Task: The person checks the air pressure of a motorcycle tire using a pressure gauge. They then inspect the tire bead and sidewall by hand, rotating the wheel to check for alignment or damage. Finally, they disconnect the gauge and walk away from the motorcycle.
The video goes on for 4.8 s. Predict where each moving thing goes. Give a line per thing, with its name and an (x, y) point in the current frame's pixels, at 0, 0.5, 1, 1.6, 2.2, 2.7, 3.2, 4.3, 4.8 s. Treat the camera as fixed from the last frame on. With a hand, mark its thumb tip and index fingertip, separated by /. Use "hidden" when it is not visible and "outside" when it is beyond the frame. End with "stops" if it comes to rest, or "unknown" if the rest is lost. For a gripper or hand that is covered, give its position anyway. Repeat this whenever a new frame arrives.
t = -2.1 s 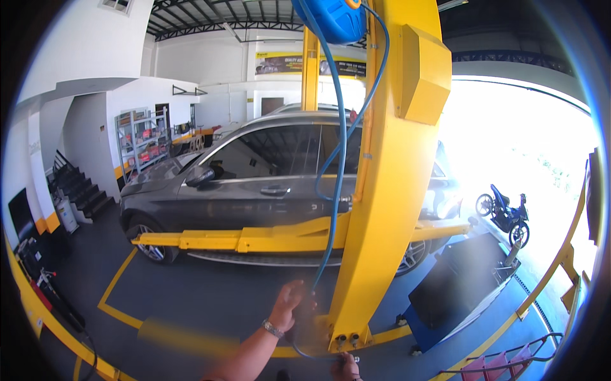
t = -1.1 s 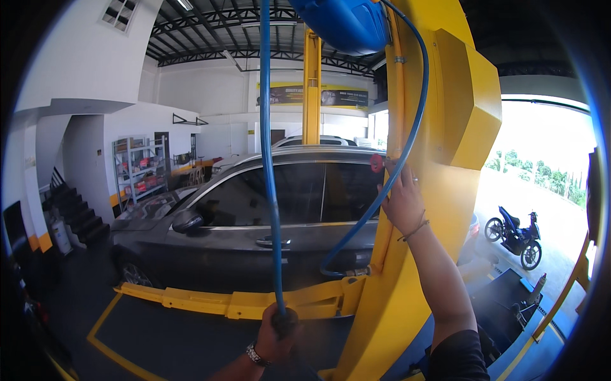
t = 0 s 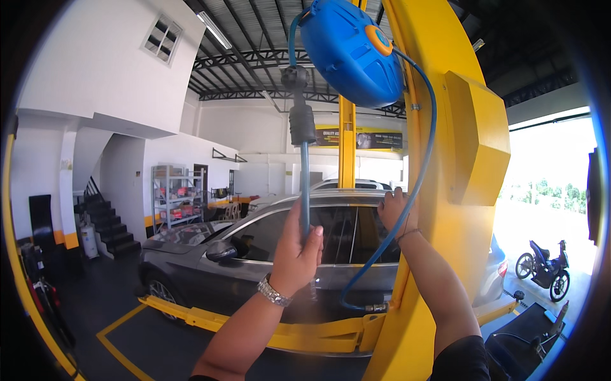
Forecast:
blue air hose with black stopper: (304, 157) (301, 126) (295, 117) (296, 116) (294, 120) (292, 119) (268, 117) (245, 99) (245, 99)
left hand: (321, 231)/(301, 198) (322, 180)/(312, 160) (317, 172)/(310, 152) (315, 175)/(310, 158) (313, 174)/(308, 156) (309, 174)/(303, 155) (260, 190)/(260, 168) (401, 211)/(397, 197) (397, 204)/(393, 198)
right hand: (383, 203)/(390, 200) (386, 210)/(393, 206) (392, 207)/(394, 203) (390, 212)/(394, 207) (384, 221)/(388, 212) (384, 212)/(389, 204) (385, 212)/(386, 206) (402, 334)/(408, 331) outside

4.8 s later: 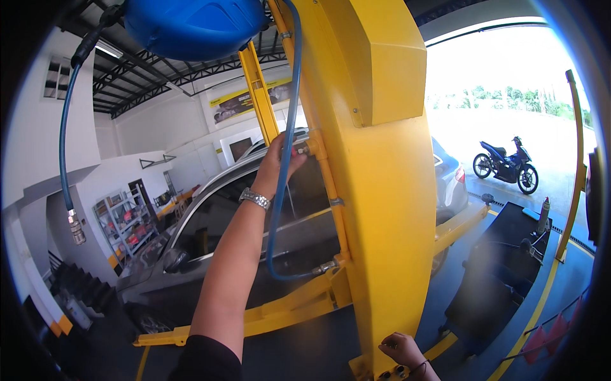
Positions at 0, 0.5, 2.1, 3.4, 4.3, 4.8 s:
tire pressure gauge with black hose: (531, 246) (531, 246) (531, 246) (550, 327) hidden outside
red valve knob: (291, 152) (295, 156) (370, 162) hidden hidden hidden
left hand: (298, 149)/(294, 144) (292, 137)/(295, 151) (322, 292)/(301, 252) (538, 318)/(548, 315) unknown
right hand: (381, 347)/(386, 343) (383, 368)/(388, 362) (492, 378)/(493, 375) unknown

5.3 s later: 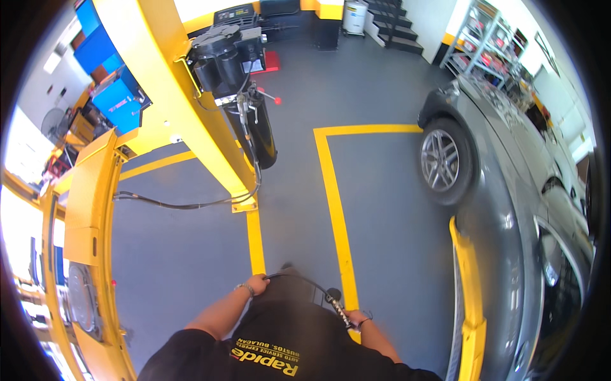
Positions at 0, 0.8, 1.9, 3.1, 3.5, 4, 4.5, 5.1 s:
tire pressure gauge with black hose: (332, 296) (387, 104) (242, 65) (125, 96) (101, 117) (76, 147) (67, 146) (54, 164)
left hand: (270, 280)/(267, 278) (344, 109)/(346, 114) (223, 100)/(222, 102) (116, 123)/(115, 125) (105, 131)/(106, 134) (80, 162)/(79, 164) (66, 166)/(65, 170) (54, 176)/(56, 176)
right hand: (342, 309)/(340, 317) (386, 115)/(382, 116) (253, 59)/(248, 64) (131, 95)/(130, 98) (104, 116)/(105, 118) (76, 143)/(76, 145) (68, 147)/(68, 147) (56, 166)/(56, 167)

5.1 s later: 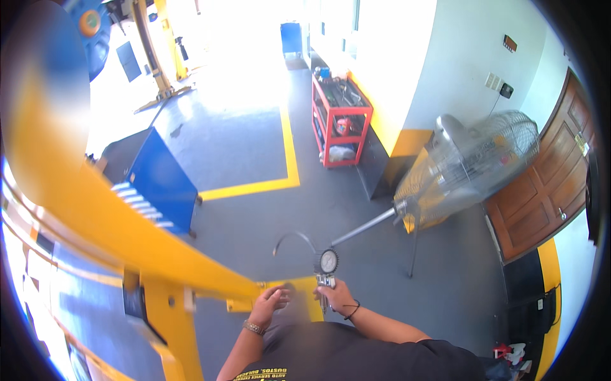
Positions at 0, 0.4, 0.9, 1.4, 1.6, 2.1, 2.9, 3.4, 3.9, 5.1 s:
tire pressure gauge with black hose: (327, 261) (293, 193) (300, 138) (325, 103) (332, 99) (334, 109) (335, 106) (335, 106) hidden hidden
left hand: (278, 291)/(283, 287) (259, 168)/(260, 169) (247, 110)/(242, 109) (286, 90)/(284, 91) (303, 84)/(302, 84) (321, 85)/(320, 86) (313, 132)/(314, 134) (340, 176)/(343, 177) (484, 129)/(488, 131) (464, 132)/(462, 128)
right hand: (319, 288)/(317, 286) (306, 208)/(303, 207) (309, 154)/(310, 154) (324, 115)/(328, 114) (333, 110)/(336, 109) (333, 116)/(338, 116) (293, 159)/(293, 166) (238, 222)/(237, 225) (252, 261)/(251, 264) (328, 327)/(324, 330)

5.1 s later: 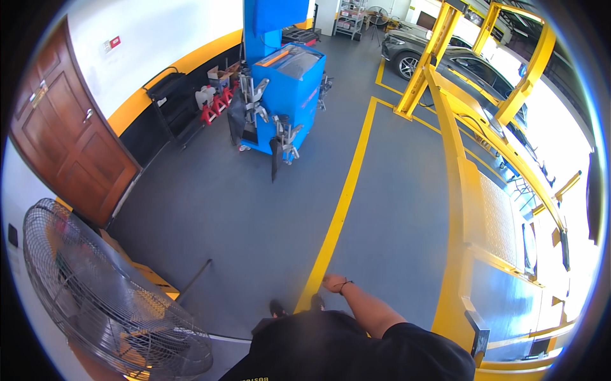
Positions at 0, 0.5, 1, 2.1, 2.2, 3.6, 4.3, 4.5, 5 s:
left hand: (74, 304)/(71, 305) (65, 321)/(61, 321) unknown
right hand: (321, 285)/(324, 282) (348, 291)/(350, 291) (371, 256)/(371, 257) (401, 171)/(400, 174) (401, 167)/(400, 169) (399, 82)/(400, 85) (401, 64)/(400, 66) (410, 77)/(409, 79) (432, 81)/(432, 83)

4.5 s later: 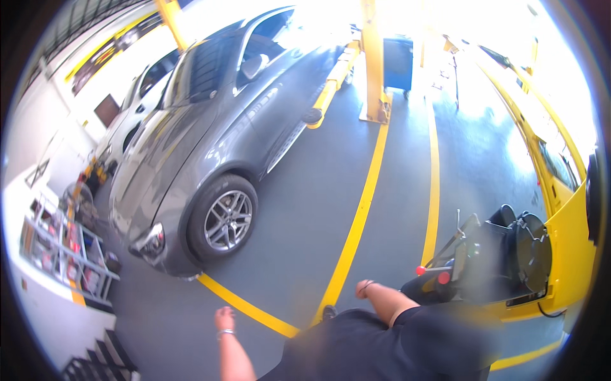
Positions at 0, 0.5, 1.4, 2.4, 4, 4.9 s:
left hand: (226, 308)/(228, 309) (289, 241)/(286, 243) (369, 143)/(365, 146) (413, 86)/(410, 88) (420, 12)/(419, 9) (404, 55)/(402, 57)
right hand: (360, 294)/(361, 295) (365, 217)/(366, 218) (435, 175)/(435, 180) (449, 117)/(451, 121) (449, 70)/(452, 73) (439, 63)/(440, 65)

